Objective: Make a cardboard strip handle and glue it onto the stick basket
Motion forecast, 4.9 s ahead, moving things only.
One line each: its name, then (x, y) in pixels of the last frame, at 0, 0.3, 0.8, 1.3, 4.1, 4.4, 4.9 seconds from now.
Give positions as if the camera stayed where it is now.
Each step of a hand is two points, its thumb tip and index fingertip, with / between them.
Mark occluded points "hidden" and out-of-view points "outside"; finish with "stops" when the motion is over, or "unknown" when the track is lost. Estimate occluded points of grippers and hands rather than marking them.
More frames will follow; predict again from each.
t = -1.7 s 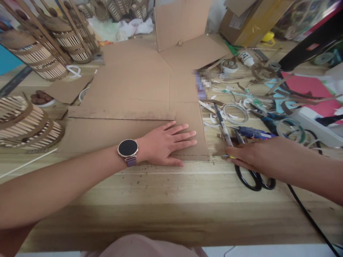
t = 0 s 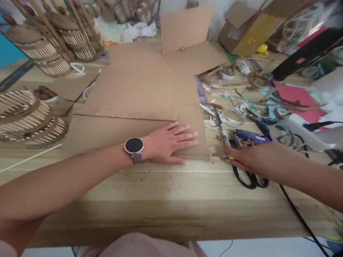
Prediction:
yellow utility knife: (230, 158) (230, 154) (194, 157) (156, 154) (193, 156) (188, 152) (158, 155)
left hand: (185, 164)/(196, 142) (200, 163)/(207, 140) (143, 143)/(155, 128) (143, 148)/(154, 136) (141, 149)/(154, 136) unknown
right hand: (232, 158)/(231, 157) (224, 158)/(226, 153) (190, 160)/(197, 161) (154, 157)/(161, 156) (193, 153)/(194, 154) (179, 156)/(185, 156) (156, 157)/(164, 158)

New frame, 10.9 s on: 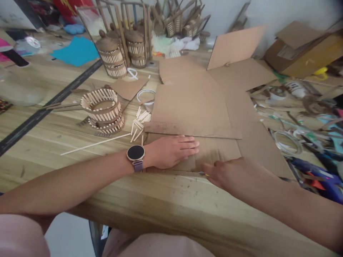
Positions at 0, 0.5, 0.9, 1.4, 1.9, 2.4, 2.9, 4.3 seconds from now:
yellow utility knife: (206, 174) (223, 171) (210, 169) (180, 170) (178, 169) (180, 170) (176, 171) (179, 170)
left hand: (187, 157)/(198, 152) (191, 157)/(200, 152) (184, 153)/(193, 143) (185, 156)/(193, 144) (186, 158)/(194, 147) unknown
right hand: (213, 170)/(212, 176) (219, 175)/(225, 174) (206, 172)/(211, 173) (182, 173)/(185, 169) (185, 171)/(186, 169) (183, 172)/(186, 169) (188, 176)/(179, 170) (181, 173)/(183, 168)

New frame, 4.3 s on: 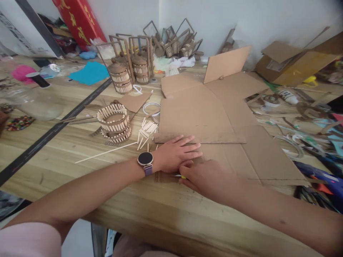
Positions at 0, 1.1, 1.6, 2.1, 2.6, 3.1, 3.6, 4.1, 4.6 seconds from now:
yellow utility knife: (183, 176) (180, 177) (210, 180) (181, 177) (177, 177) (183, 178) (176, 178) (168, 178) (187, 178)
right hand: (185, 179)/(187, 175) (190, 172)/(185, 175) (218, 180)/(212, 180) (182, 179)/(187, 179) (186, 177)/(186, 180) (200, 177)/(196, 181) unknown

